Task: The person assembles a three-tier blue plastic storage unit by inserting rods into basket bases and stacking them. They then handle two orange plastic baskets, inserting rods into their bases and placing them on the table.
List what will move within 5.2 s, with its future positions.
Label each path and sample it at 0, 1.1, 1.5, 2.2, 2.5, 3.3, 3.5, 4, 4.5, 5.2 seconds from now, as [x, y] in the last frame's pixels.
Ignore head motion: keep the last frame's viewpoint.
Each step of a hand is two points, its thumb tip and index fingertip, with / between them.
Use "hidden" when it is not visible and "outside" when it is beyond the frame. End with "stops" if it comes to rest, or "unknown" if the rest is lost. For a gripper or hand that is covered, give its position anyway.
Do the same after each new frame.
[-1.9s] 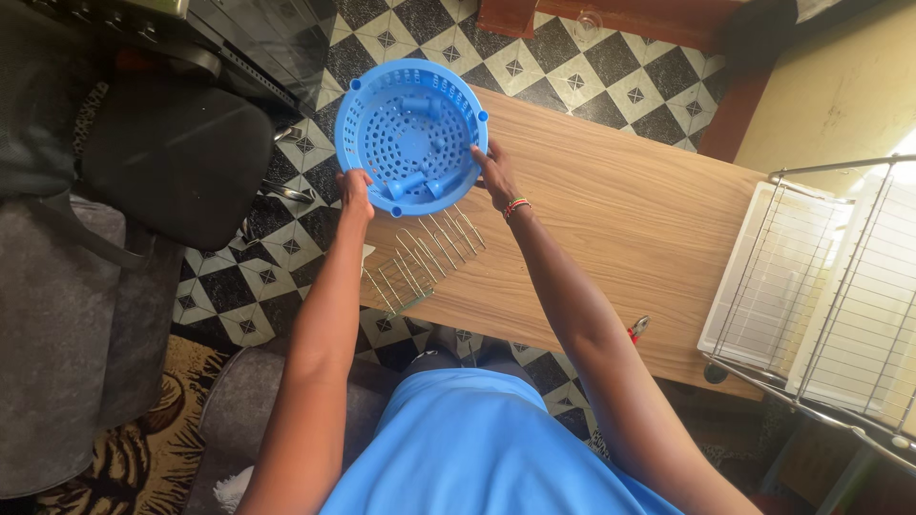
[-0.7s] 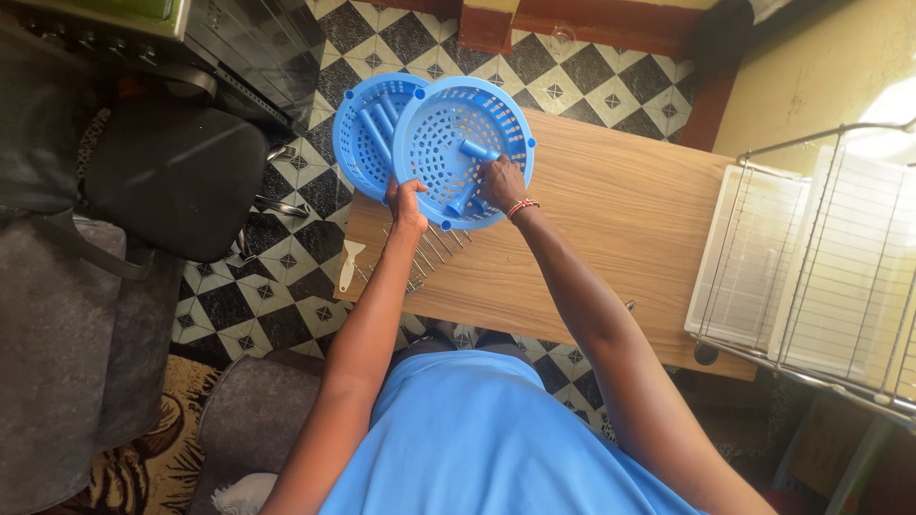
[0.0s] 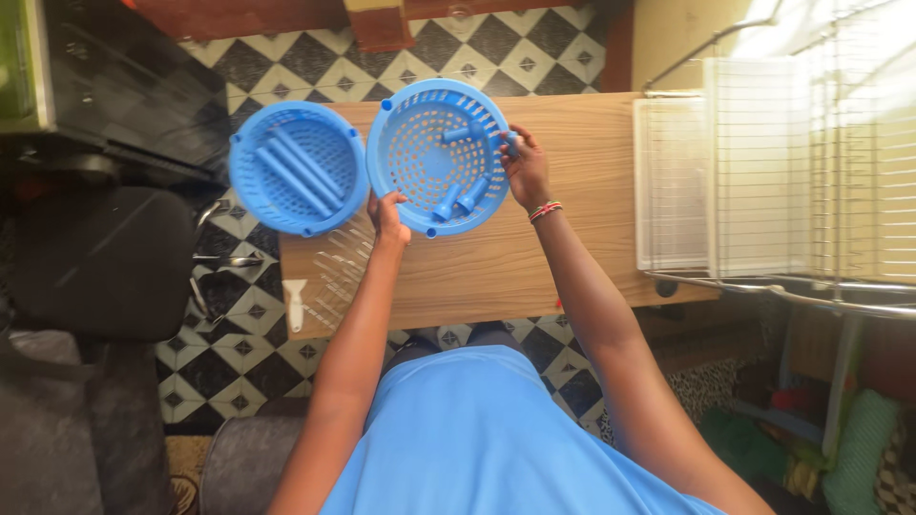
blue plastic basket: [437, 157] [504, 173] [510, 175] [514, 177] [510, 177] [430, 178] [434, 168] [443, 169] [463, 157] [460, 135]
short blue plastic leg: [462, 133] [462, 133] [462, 133] [462, 133] [462, 133] [543, 161] [522, 157] [529, 149] hidden hidden
small blue cap: [512, 140] [599, 156] [592, 153] [579, 146] stops
small blue cap: hidden [657, 135] [654, 151] [649, 182] stops
small blue cap: hidden hidden hidden [593, 165] [623, 176] [601, 181] stops
left hand: [400, 197]/[390, 173] [478, 218]/[466, 202] [483, 218]/[468, 199] [486, 222]/[471, 201] [479, 222]/[468, 209] [385, 223]/[376, 207] [373, 204]/[381, 189] [380, 208]/[382, 185] [405, 210]/[398, 187] [413, 182]/[401, 164]
right hand: [517, 137]/[512, 126] [596, 162]/[602, 153] [608, 152]/[610, 152] [582, 178]/[586, 170] [611, 182]/[616, 171] [540, 177]/[552, 158] [520, 171]/[520, 154] [543, 150]/[526, 135] [560, 119]/[535, 115] [542, 102]/[565, 80]

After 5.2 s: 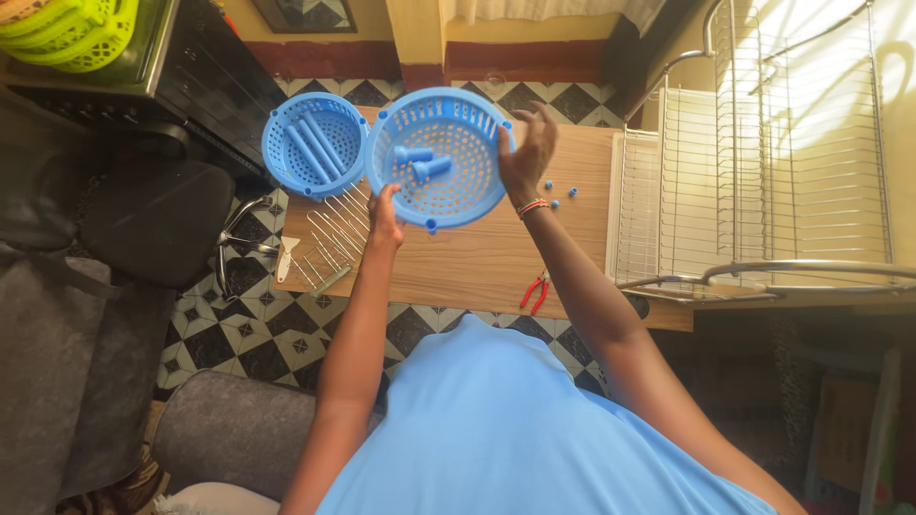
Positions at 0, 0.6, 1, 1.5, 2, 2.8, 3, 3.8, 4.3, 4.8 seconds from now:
blue plastic basket: [439, 157] [425, 77] [414, 59] [423, 74] [444, 102] [448, 134] [433, 124] [435, 103] [449, 115] [477, 196]
short blue plastic leg: [431, 169] [485, 92] [459, 158] [458, 159] [494, 171] hidden hidden hidden hidden hidden
short blue plastic leg: [412, 154] [412, 154] [412, 154] [412, 154] [412, 154] [428, 180] [429, 148] [444, 190] [488, 180] [501, 198]
left hand: [396, 186]/[393, 175] [383, 118]/[371, 108] [384, 109]/[364, 102] [399, 131]/[377, 118] [368, 145]/[364, 138] [394, 147]/[392, 141] [387, 149]/[379, 142] [402, 145]/[388, 141] [420, 160]/[405, 153] [440, 214]/[435, 210]
right hand: [494, 131]/[510, 115] [484, 86]/[493, 63] [474, 142]/[464, 142] [488, 137]/[455, 153] [500, 146]/[493, 148] [463, 178]/[456, 161] [474, 150]/[474, 130] [474, 163]/[464, 171] [480, 173]/[476, 173] [537, 185]/[535, 198]

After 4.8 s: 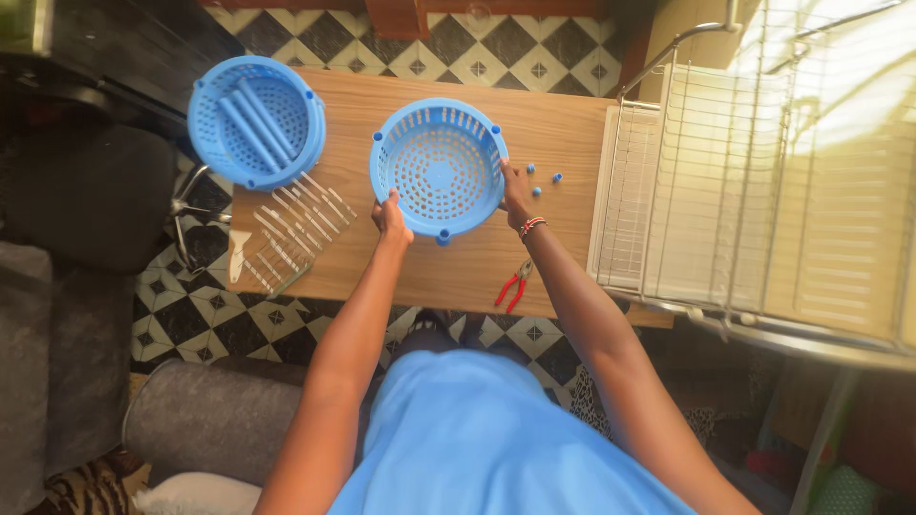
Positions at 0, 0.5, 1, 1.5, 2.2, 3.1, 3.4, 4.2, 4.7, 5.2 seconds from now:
blue plastic basket: [438, 167] [475, 154] [480, 145] [473, 148] [453, 164] stops
long blue plastic rod: [268, 120] [268, 120] [268, 120] [268, 120] [268, 120] [247, 104] [244, 93] [432, 154] [445, 194] [411, 215]
long blue plastic rod: [261, 129] [261, 129] [261, 129] [261, 129] [261, 129] [235, 110] [236, 100] [358, 181] [361, 220] [339, 249]
long blue plastic rod: [249, 136] [249, 136] [249, 136] [249, 136] [249, 136] [230, 116] [231, 109] [340, 160] [348, 220] [326, 252]
left hand: [395, 192]/[390, 185] [415, 111]/[416, 136] [419, 111]/[409, 112] [434, 176]/[408, 169] [332, 207]/[324, 189] [257, 132]/[236, 138] [256, 122]/[260, 129] [378, 190]/[365, 184] [383, 223]/[374, 221] [362, 249]/[353, 247]
right hand: [504, 161]/[503, 170] [529, 127]/[533, 133] [530, 121]/[536, 127] [526, 131]/[530, 142] [470, 159]/[464, 149] [260, 138]/[272, 114] [254, 122]/[260, 114] [434, 152]/[420, 161] [433, 196]/[443, 186] [398, 206]/[401, 203]

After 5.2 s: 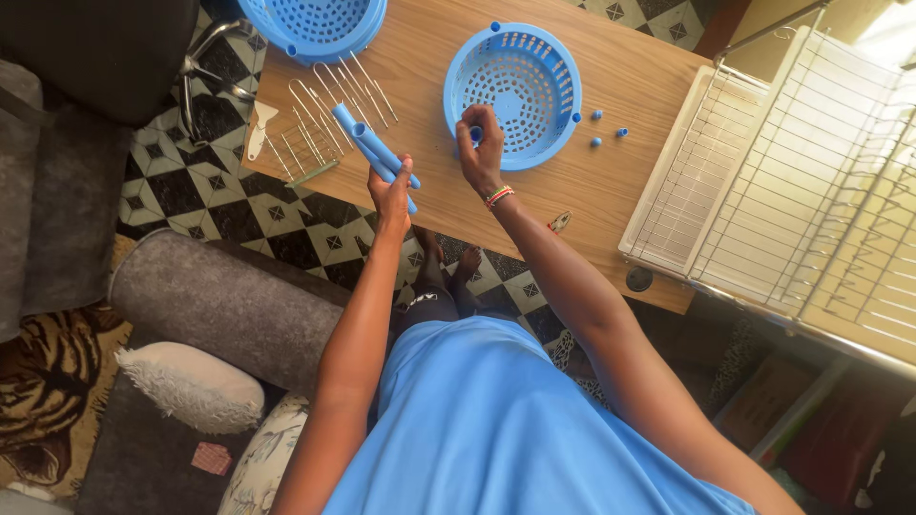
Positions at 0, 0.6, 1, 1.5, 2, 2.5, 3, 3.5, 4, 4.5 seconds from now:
long blue plastic rod: [386, 154] [407, 113] [526, 51] [630, 103] [612, 98] [610, 101] [615, 98] [608, 103] [603, 94] [628, 72]
long blue plastic rod: [371, 154] [383, 116] [499, 36] [447, 5] outside outside outside [524, 4] outside outside
left hand: [409, 162]/[399, 157] [428, 136]/[415, 126] [510, 104]/[496, 68] [471, 21]/[460, 2] outside outside outside outside/[512, 10] outside [505, 107]/[502, 75]
right hand: [462, 122]/[467, 120] [467, 133]/[467, 112] [521, 66]/[534, 34] [666, 69]/[656, 87] [626, 67]/[617, 86] [616, 71]/[607, 95] [640, 69]/[645, 78] [639, 79]/[621, 93] [627, 68]/[612, 93] [607, 60]/[643, 50]

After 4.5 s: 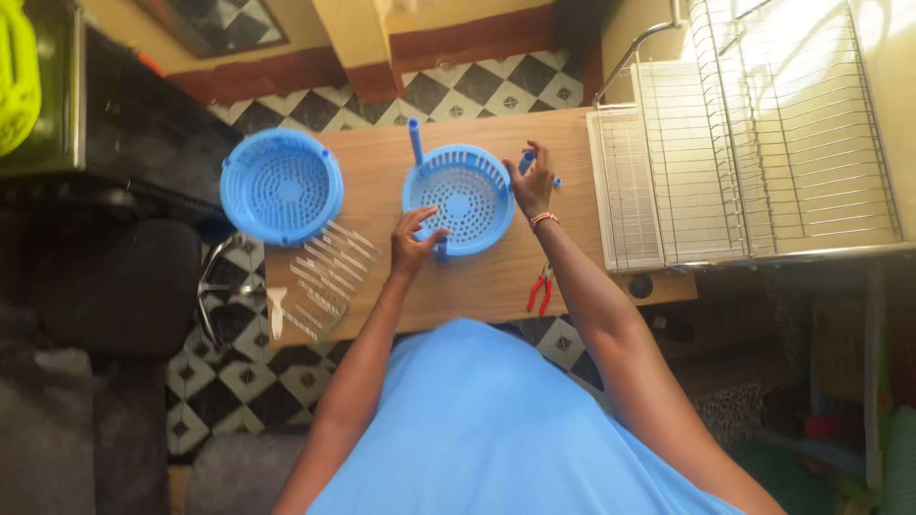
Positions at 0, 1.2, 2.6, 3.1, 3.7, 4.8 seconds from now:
blue plastic basket: [282, 186] [282, 186] [282, 188] [269, 179] [407, 140] [449, 158]
long blue plastic rod: [441, 245] [389, 229] [389, 229] [389, 229] [389, 229] hidden
long blue plastic rod: [527, 160] [495, 227] stops
left hand: [445, 226]/[432, 205] [365, 253]/[364, 243] [273, 231]/[268, 235] [254, 240]/[236, 223] [347, 194]/[341, 166] [389, 196]/[381, 186]
right hand: [507, 159]/[529, 142] [490, 219]/[485, 209] [325, 207]/[345, 194] [323, 198]/[346, 177] [452, 195]/[440, 181] [462, 211]/[472, 196]

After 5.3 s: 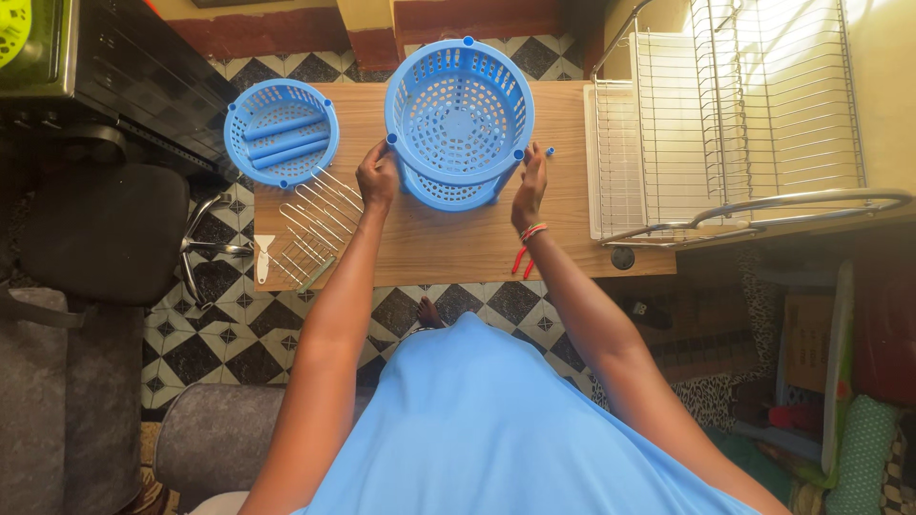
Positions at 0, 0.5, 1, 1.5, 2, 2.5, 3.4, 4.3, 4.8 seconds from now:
blue plastic basket: [459, 112] [453, 118] [447, 111] [429, 115] [426, 126] [432, 138] [428, 128] [402, 103] [405, 111]
long blue plastic rod: [505, 177] [496, 185] [487, 192] [437, 210] [437, 210] [437, 210] [437, 210] hidden hidden
left hand: [390, 151]/[387, 136] [382, 151]/[393, 153] [421, 163]/[388, 155] [365, 137]/[357, 128] [344, 116]/[346, 103] [363, 118]/[361, 101] [358, 135]/[352, 125] [386, 187]/[371, 180] [366, 163]/[359, 154]
right hand: [539, 155]/[537, 142] [517, 149]/[510, 140] [503, 152]/[510, 141] [475, 164]/[469, 160] [503, 76]/[497, 74] [487, 82]/[475, 92] [487, 76]/[481, 82] [465, 98]/[469, 80] [469, 110]/[474, 90]

